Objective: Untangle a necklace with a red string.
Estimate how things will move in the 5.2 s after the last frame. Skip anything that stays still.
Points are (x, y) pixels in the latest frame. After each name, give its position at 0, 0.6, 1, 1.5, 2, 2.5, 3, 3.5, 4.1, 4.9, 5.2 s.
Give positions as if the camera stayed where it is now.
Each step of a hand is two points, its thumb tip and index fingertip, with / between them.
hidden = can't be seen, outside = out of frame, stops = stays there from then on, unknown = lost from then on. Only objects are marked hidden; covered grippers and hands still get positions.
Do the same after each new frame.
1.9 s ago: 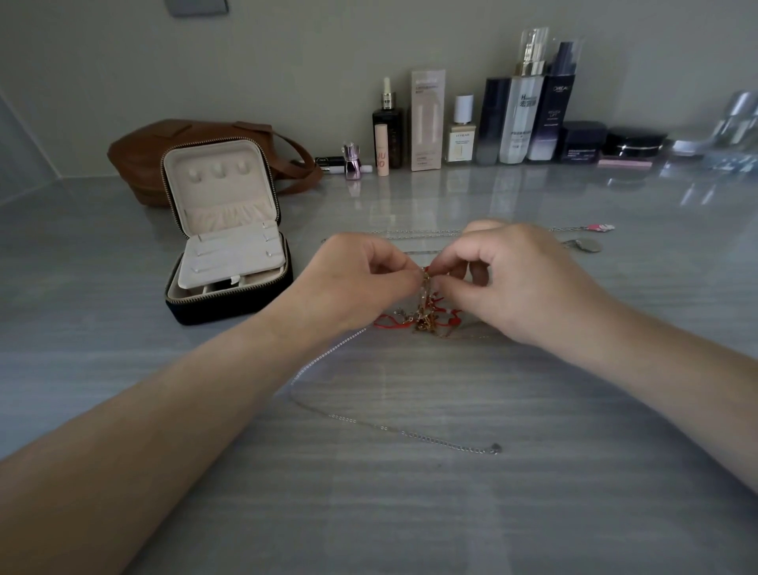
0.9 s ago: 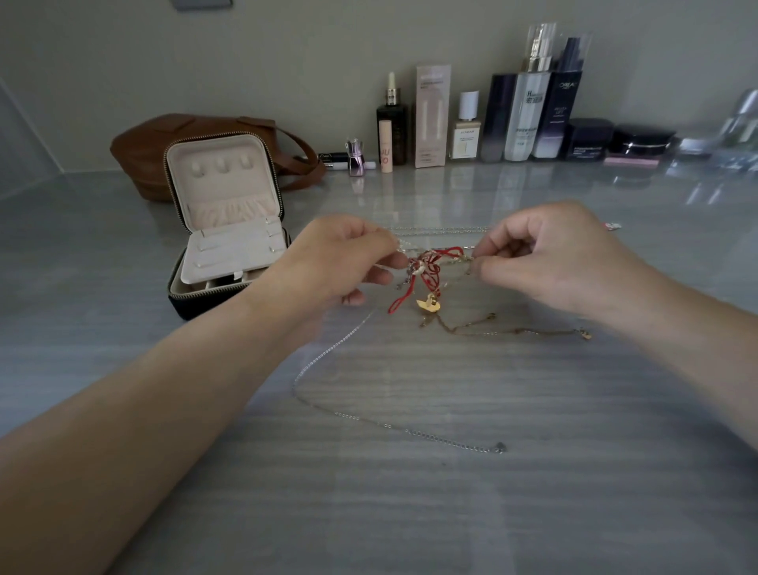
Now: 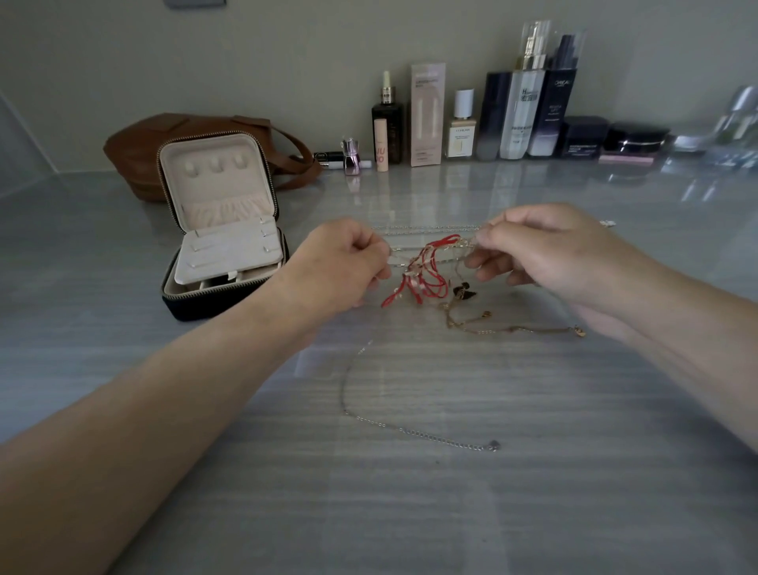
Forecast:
tangled necklaces with red string: (426, 270) (426, 259) (423, 259) (449, 272) (419, 289) (411, 290) (409, 293) (403, 293) (407, 291) stops
left hand: (384, 240)/(390, 254) (397, 229)/(399, 235) (389, 235)/(395, 243) (448, 265)/(457, 222) (433, 257)/(444, 262) (418, 247)/(438, 263) (417, 249)/(434, 257) (413, 246)/(427, 249) (417, 245)/(442, 259) (423, 252)/(435, 258) (421, 247)/(435, 255)
right hand: (470, 234)/(462, 253) (470, 232)/(466, 243) (470, 233)/(472, 245) (454, 252)/(454, 271) (456, 258)/(463, 273) (437, 288)/(430, 278) (433, 273)/(438, 271) (450, 268)/(448, 282) (443, 273)/(433, 271) (430, 260)/(429, 264) (422, 260)/(425, 265)

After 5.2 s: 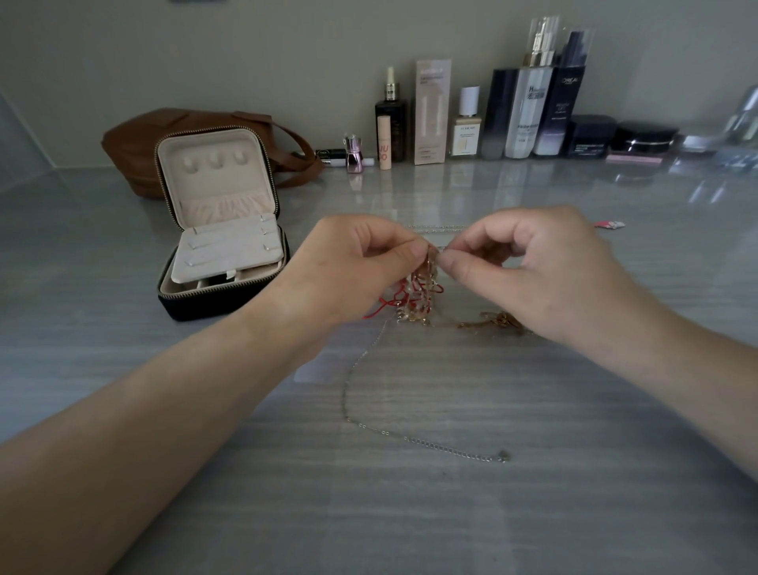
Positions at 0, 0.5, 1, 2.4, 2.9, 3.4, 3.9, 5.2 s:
left hand: (427, 247)/(442, 255) (425, 253)/(438, 252) (422, 266)/(423, 260) (425, 246)/(439, 262) (433, 245)/(447, 254) (430, 236)/(441, 238) (428, 230)/(439, 232) (425, 265)/(432, 264)
right hand: (429, 260)/(432, 265) (434, 250)/(438, 259) (452, 240)/(443, 258) (463, 225)/(466, 245) (412, 259)/(420, 269) (429, 255)/(427, 258) (420, 239)/(422, 247) (440, 243)/(440, 253)

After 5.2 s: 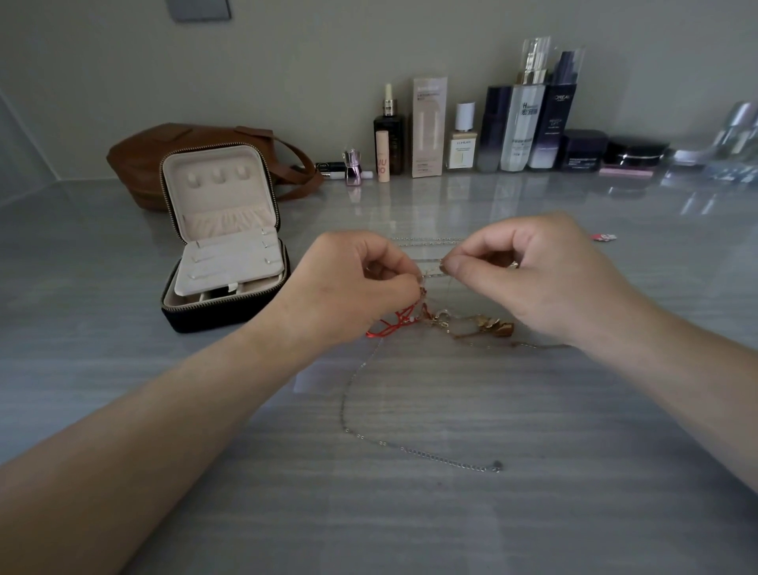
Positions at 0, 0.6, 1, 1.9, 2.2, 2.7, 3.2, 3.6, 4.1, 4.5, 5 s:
tangled necklaces with red string: (417, 315) (414, 314) (411, 315) (417, 311) (421, 314) (447, 304) (450, 301) (451, 322) (448, 323) (451, 317) (449, 313)
left hand: (421, 279)/(427, 277) (426, 272)/(430, 272) (421, 269)/(427, 275) (426, 267)/(433, 267) (425, 262)/(426, 265) (433, 281)/(440, 280) (441, 296)/(446, 295) (438, 258)/(451, 264) (433, 273)/(437, 277) (417, 244)/(413, 264) (379, 221)/(381, 222)
right hand: (435, 257)/(435, 268) (437, 251)/(440, 265) (430, 284)/(431, 289) (427, 272)/(430, 281) (436, 265)/(440, 271) (468, 250)/(486, 242) (475, 244)/(495, 231) (429, 270)/(434, 240) (430, 270)/(439, 250) (450, 282)/(437, 280) (440, 275)/(451, 283)

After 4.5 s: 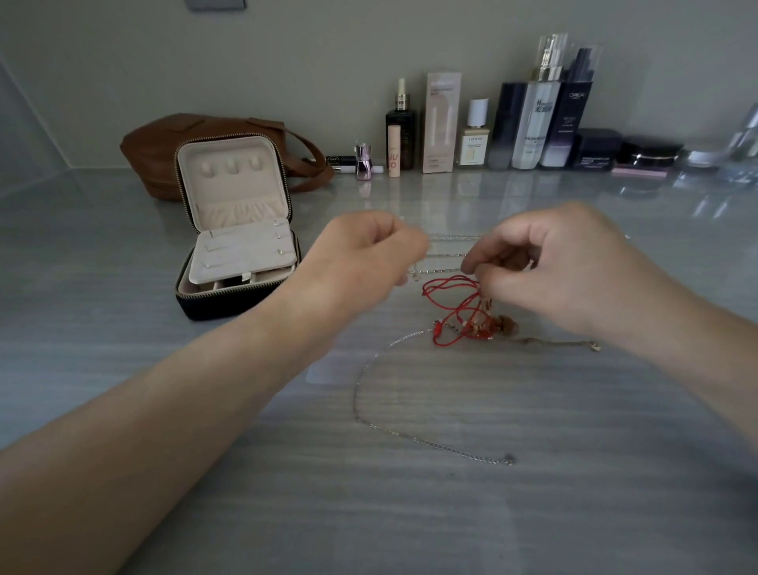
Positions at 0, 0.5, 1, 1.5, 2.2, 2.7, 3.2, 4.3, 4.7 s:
tangled necklaces with red string: (464, 312) (463, 307) (482, 283) (469, 312) (475, 315) (533, 311) (520, 323) (476, 312) (479, 308)
left hand: (432, 238)/(428, 258) (394, 214)/(397, 215) (444, 331)/(438, 334) (420, 218)/(389, 224) (404, 208)/(381, 212) (348, 157)/(346, 159) (330, 302)/(317, 311) (447, 269)/(449, 292) (465, 289)/(459, 289)
right hand: (464, 276)/(452, 274) (454, 269)/(465, 278) (491, 226)/(494, 247) (473, 264)/(499, 286) (453, 261)/(450, 257) (508, 232)/(487, 257) (470, 292)/(473, 289) (479, 301)/(459, 291) (463, 271)/(464, 290)

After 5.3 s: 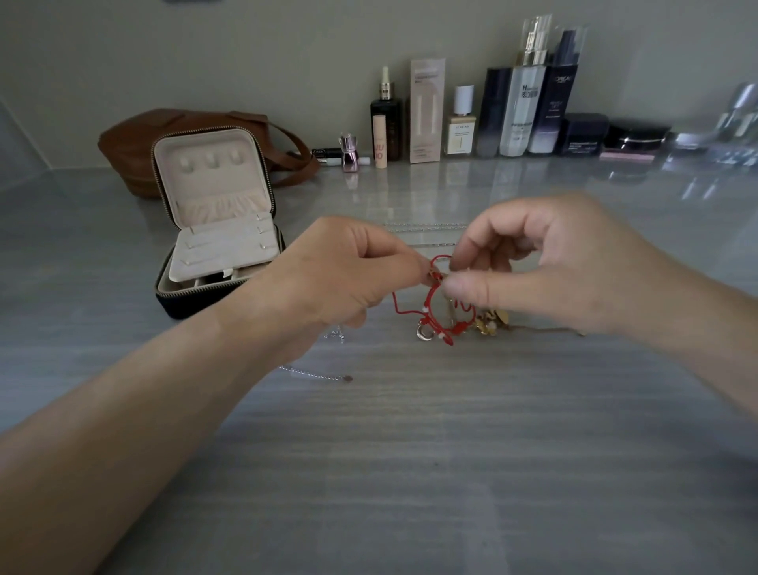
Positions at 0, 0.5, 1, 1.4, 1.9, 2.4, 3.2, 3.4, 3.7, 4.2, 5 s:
tangled necklaces with red string: (448, 306) (448, 307) (450, 303) (454, 301) (447, 295) (452, 294) (448, 303) (447, 302) (449, 301) (450, 295) (472, 288)
left hand: (431, 267)/(438, 280) (403, 261)/(422, 265) (399, 268)/(412, 274) (439, 279)/(406, 265) (426, 275)/(375, 256) (426, 249)/(404, 278) (453, 272)/(456, 281) (441, 265)/(431, 287) (402, 211)/(387, 259) (337, 135)/(345, 202) (290, 83)/(312, 87)
right hand: (434, 298)/(445, 279) (454, 293)/(444, 288) (454, 293)/(445, 280) (455, 288)/(445, 278) (447, 283)/(444, 273) (460, 275)/(454, 270) (455, 286)/(445, 281) (455, 288)/(445, 286) (456, 288)/(450, 283) (460, 278)/(465, 272) (480, 268)/(488, 264)

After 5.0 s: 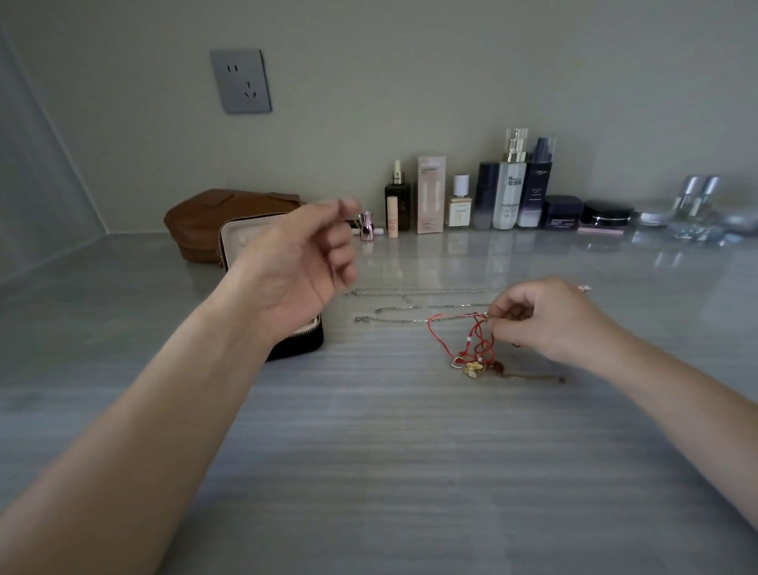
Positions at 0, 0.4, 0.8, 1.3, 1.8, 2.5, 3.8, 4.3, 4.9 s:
tangled necklaces with red string: (473, 345) (465, 350) (455, 350) (453, 358) (458, 360) (456, 356) (460, 347) (460, 354) (440, 342)
left hand: (344, 204)/(361, 210) (421, 371)/(392, 413) (455, 324)/(450, 318) (435, 330)/(441, 336) (463, 342)/(455, 343) (450, 329)/(449, 338) (465, 347)/(452, 325) (468, 339)/(469, 332) (440, 307)/(438, 314)
right hand: (478, 328)/(484, 326) (466, 324)/(467, 319) (445, 330)/(455, 326) (454, 340)/(450, 337) (455, 330)/(445, 335) (450, 333)/(450, 329) (467, 286)/(472, 296) (471, 294)/(470, 300) (472, 283)/(458, 300)

